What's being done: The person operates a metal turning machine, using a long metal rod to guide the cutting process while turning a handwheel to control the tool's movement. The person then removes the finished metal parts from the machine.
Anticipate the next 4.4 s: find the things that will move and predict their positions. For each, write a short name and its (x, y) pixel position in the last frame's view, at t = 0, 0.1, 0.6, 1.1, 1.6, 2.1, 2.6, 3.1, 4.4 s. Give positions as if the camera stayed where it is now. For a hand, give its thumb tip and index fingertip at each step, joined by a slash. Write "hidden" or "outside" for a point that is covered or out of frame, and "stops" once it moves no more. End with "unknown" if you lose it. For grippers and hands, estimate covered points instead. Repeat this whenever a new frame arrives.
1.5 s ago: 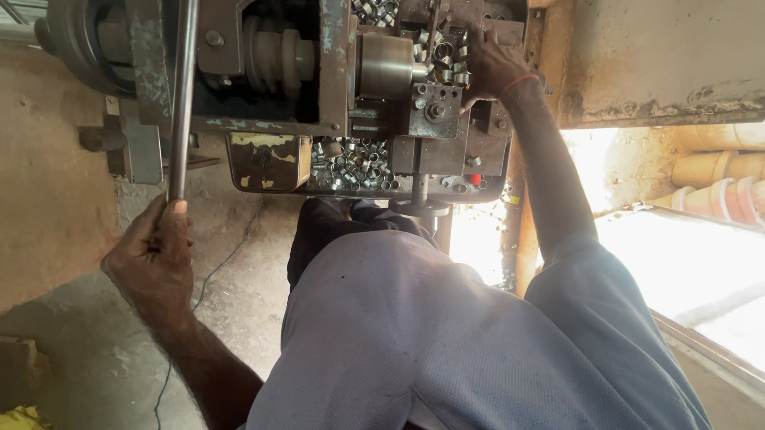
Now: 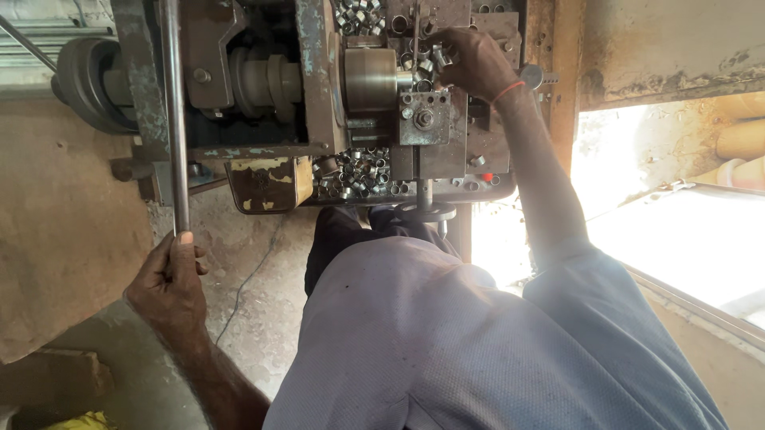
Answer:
long steel lever rod: (176, 117) (176, 116) (177, 115) (177, 114) (179, 113) (179, 114) (176, 114) (175, 113) (157, 100)
bunch of small shiny metal rings: (432, 57) (432, 53) (425, 51) (415, 47) hidden hidden hidden hidden hidden
left hand: (185, 236)/(181, 228) (185, 236)/(180, 228) (186, 235)/(182, 227) (188, 234)/(186, 228) (189, 235)/(187, 229) (191, 235)/(188, 229) (188, 238)/(188, 233) (187, 236)/(188, 235) (177, 237)/(187, 246)
right hand: (438, 71)/(430, 38) (433, 72)/(434, 34) (437, 80)/(440, 31) (418, 61)/(424, 39) (428, 54)/(420, 44) (426, 77)/(423, 67) (432, 63)/(429, 59) (465, 61)/(454, 59) (454, 70)/(465, 56)

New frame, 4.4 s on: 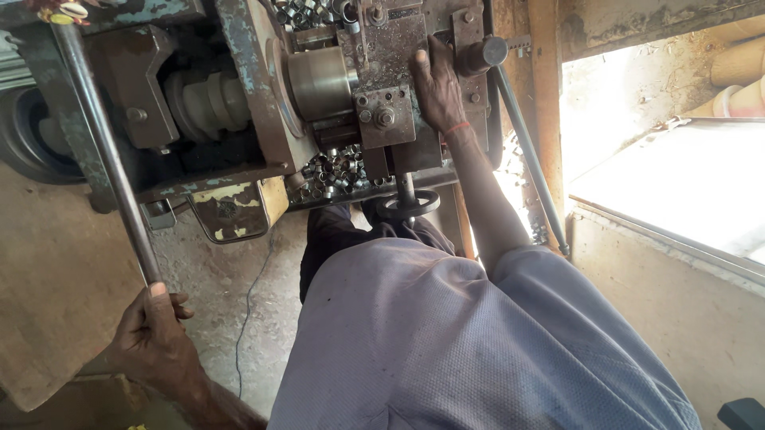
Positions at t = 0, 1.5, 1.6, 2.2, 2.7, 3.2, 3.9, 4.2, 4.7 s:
long steel lever rod: (105, 149) (153, 164) (152, 166) (142, 156) (143, 157) (149, 164) (148, 176) (149, 178) (147, 165)
left hand: (157, 287)/(171, 291) (187, 282)/(185, 281) (185, 284)/(184, 281) (181, 286)/(189, 286) (182, 285)/(189, 285) (191, 279)/(188, 274) (205, 279)/(189, 256) stops
right hand: (421, 55)/(432, 34) outside outside (436, 10)/(405, 52) (506, 43)/(449, 74) (452, 153)/(450, 148) (349, 121)/(343, 100) (340, 105)/(338, 93) (336, 103)/(341, 91)

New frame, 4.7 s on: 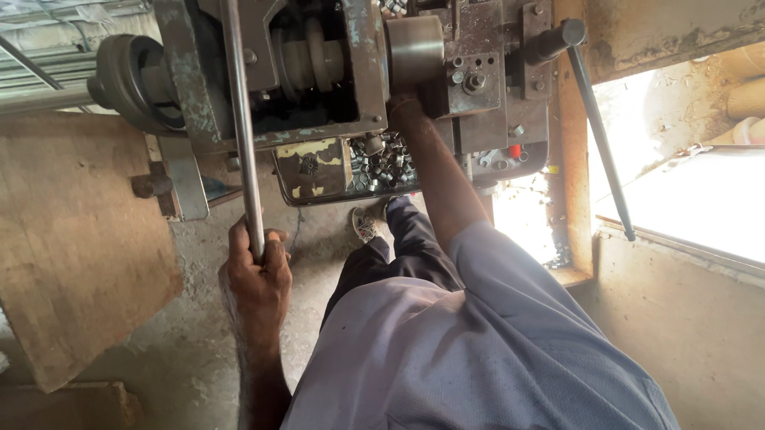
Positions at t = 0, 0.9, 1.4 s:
long steel lever rod: (243, 119) (246, 144) (239, 145)
left hand: (273, 232)/(260, 214) (270, 228)/(258, 203) (267, 228)/(248, 203)
right hand: (379, 112)/(383, 102) (438, 272)/(457, 256) (555, 219)/(570, 214)

